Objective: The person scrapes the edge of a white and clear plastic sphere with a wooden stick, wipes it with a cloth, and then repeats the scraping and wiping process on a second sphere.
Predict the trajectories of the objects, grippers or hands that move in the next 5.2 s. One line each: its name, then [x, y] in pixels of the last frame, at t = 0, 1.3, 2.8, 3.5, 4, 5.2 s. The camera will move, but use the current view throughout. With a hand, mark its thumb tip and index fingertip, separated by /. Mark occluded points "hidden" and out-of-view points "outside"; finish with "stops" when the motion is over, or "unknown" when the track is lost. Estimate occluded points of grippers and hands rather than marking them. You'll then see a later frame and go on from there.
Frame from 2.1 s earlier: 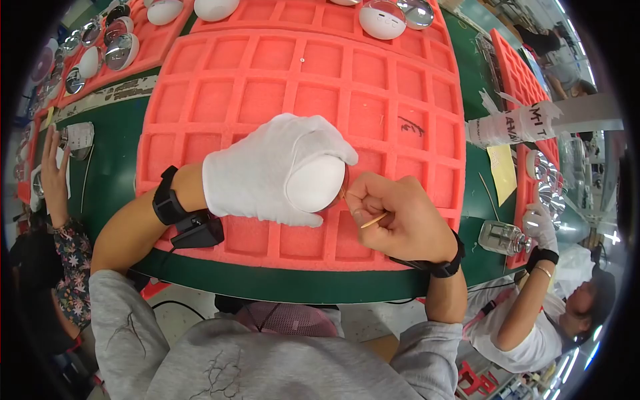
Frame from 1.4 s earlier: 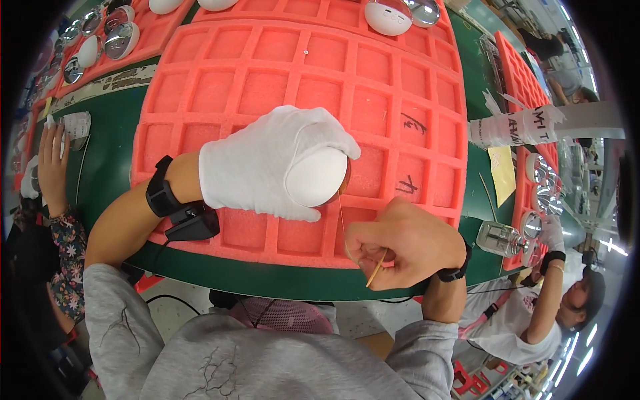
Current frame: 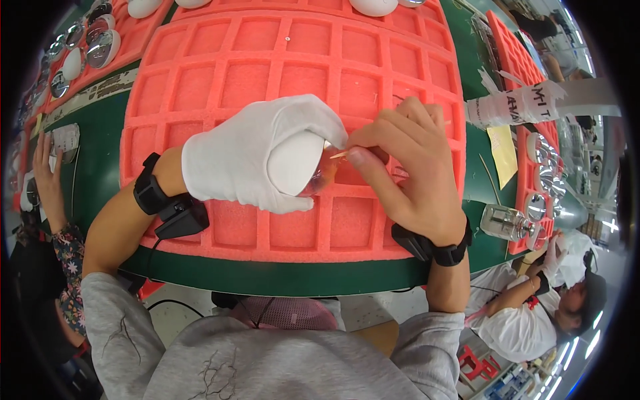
thin wooden stick: [345, 154] [373, 123] [409, 78] [422, 70] [410, 74] [411, 83]
left hand: [301, 203]/[339, 146] [301, 205]/[339, 129] [298, 212]/[326, 142] [309, 210]/[334, 134] [308, 211]/[336, 135] [309, 210]/[335, 130]
right hand: [359, 155]/[361, 147] [354, 125]/[344, 106] [332, 124]/[343, 131] [343, 122]/[355, 135] [334, 128]/[352, 140] [332, 126]/[347, 144]

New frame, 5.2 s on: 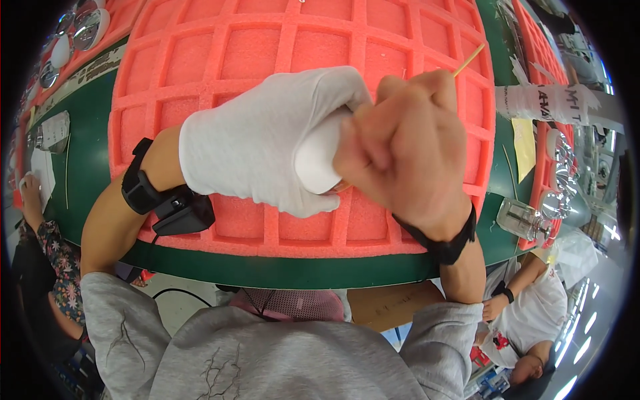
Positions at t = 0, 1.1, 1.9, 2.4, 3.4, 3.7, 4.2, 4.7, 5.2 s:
white and clear plastic sphere: [320, 155] [328, 151] [327, 153] [328, 151] [322, 153] [334, 148] [340, 151] stops
thin wooden stick: [464, 64] [471, 59] [474, 62] [477, 64] [466, 67] [413, 144] [423, 180] [397, 178] [414, 167]
left hand: [328, 200]/[361, 107] [325, 198]/[356, 113] [325, 193]/[360, 107] [323, 194]/[363, 104] [327, 195]/[358, 113] [332, 185]/[363, 116] [335, 176]/[359, 115] [337, 173]/[361, 114] [331, 177]/[356, 113]
right hand: [362, 104]/[384, 130] [372, 90]/[402, 111] [368, 94]/[389, 115] [369, 99]/[390, 110] [355, 108]/[371, 131] [384, 152]/[405, 121] [382, 156]/[373, 141] [374, 149]/[377, 138] [389, 167]/[392, 158]

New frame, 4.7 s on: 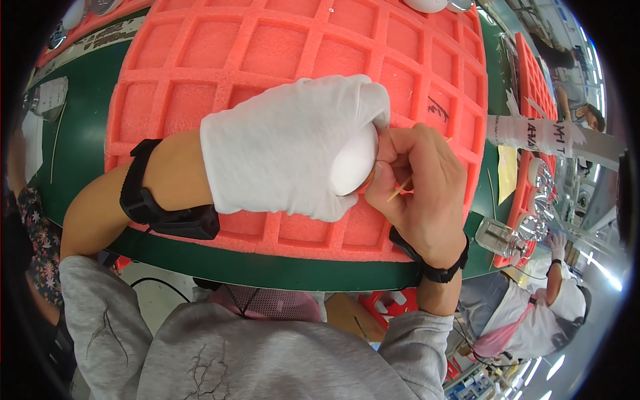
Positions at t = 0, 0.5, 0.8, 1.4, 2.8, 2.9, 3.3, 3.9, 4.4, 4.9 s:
white and clear plastic sphere: [354, 161] [353, 159] [346, 154] [336, 154] stops
thin wooden stick: [399, 190] [417, 182] [437, 141] [469, 132] [451, 123] [455, 125] [456, 143] [459, 134] stops
left hand: [342, 180]/[375, 129] [336, 183]/[370, 127] [329, 187]/[370, 126] [329, 194]/[374, 133] stops
right hand: [380, 162]/[387, 153] [394, 180]/[398, 172] [422, 162]/[416, 145] [454, 120]/[417, 114] [410, 126]/[386, 158] [412, 127]/[387, 156] [399, 143]/[378, 167] [407, 137]/[381, 165] [411, 131]/[383, 163] [408, 137]/[381, 164]

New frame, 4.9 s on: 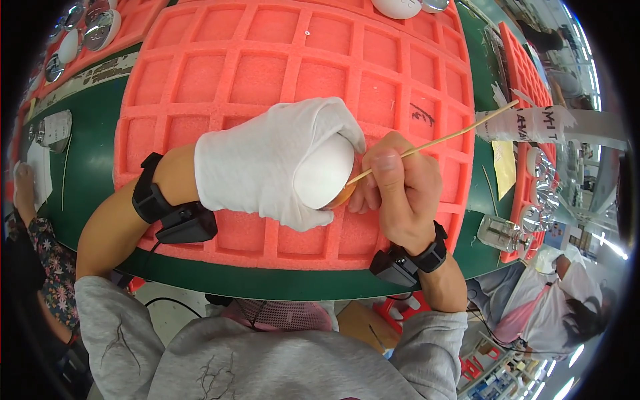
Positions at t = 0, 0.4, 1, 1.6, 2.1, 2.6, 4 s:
thin wooden stick: [436, 142] [442, 148] [441, 153] [426, 131] [374, 99] stops
left hand: [321, 210]/[354, 147] [322, 206]/[354, 148] [323, 205]/[352, 158] [326, 203]/[356, 144] [316, 197]/[343, 148] [325, 192]/[344, 144] [318, 192]/[344, 136]
right hand: [385, 148]/[366, 176] [382, 151]/[365, 177] [378, 157]/[362, 179] [375, 148]/[368, 180] [367, 172]/[373, 165] [365, 178]/[368, 171] [374, 242]/[371, 239]

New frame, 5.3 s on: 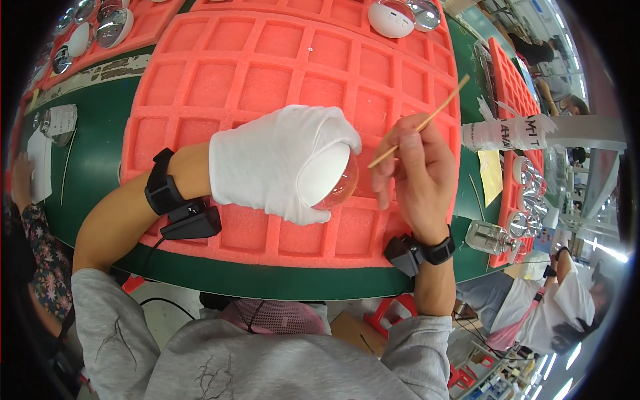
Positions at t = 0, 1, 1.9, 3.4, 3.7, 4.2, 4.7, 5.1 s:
thin wooden stick: [422, 125] [412, 112] [412, 117] [411, 123] [418, 122] [419, 120] [409, 128] [408, 124]
left hand: [322, 201]/[349, 145] [327, 201]/[339, 158] [330, 199]/[340, 160] [322, 207]/[340, 162] [324, 203]/[339, 159] [328, 200]/[341, 158] [325, 200]/[341, 161] [327, 200]/[341, 154]
right hand: [407, 126]/[392, 138] [372, 138]/[360, 144] [377, 140]/[358, 150] [375, 145]/[358, 156] [376, 144]/[357, 155] [382, 138]/[363, 150] [367, 157]/[354, 162] [370, 147]/[356, 159]

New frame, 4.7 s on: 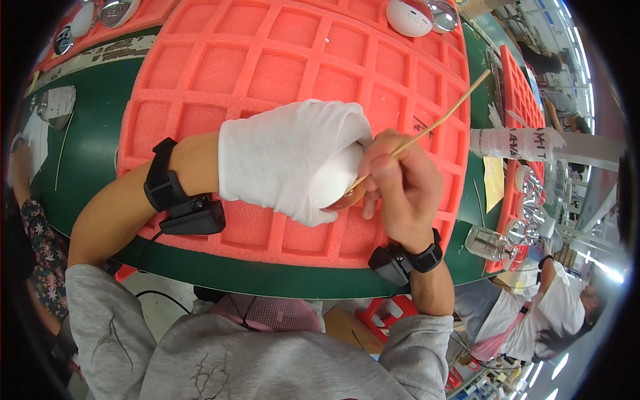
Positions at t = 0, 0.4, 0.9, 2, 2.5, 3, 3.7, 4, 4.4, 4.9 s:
thin wooden stick: [425, 132] [423, 128] [348, 93] stops
left hand: [331, 199]/[351, 160] [333, 199]/[351, 153] [330, 191]/[339, 137] [325, 189]/[335, 139] [329, 192]/[340, 140] [330, 192]/[346, 143] [328, 189]/[340, 139] [334, 186]/[345, 144] [330, 188]/[342, 143] [328, 191]/[342, 141]
right hand: [381, 159]/[366, 163] [384, 148]/[368, 159] [384, 154]/[389, 151] [380, 169]/[375, 169] [395, 171]/[394, 170] [416, 179]/[409, 178] [444, 194]/[440, 195] [391, 174]/[395, 170] [380, 179]/[377, 177] [367, 185]/[368, 178]

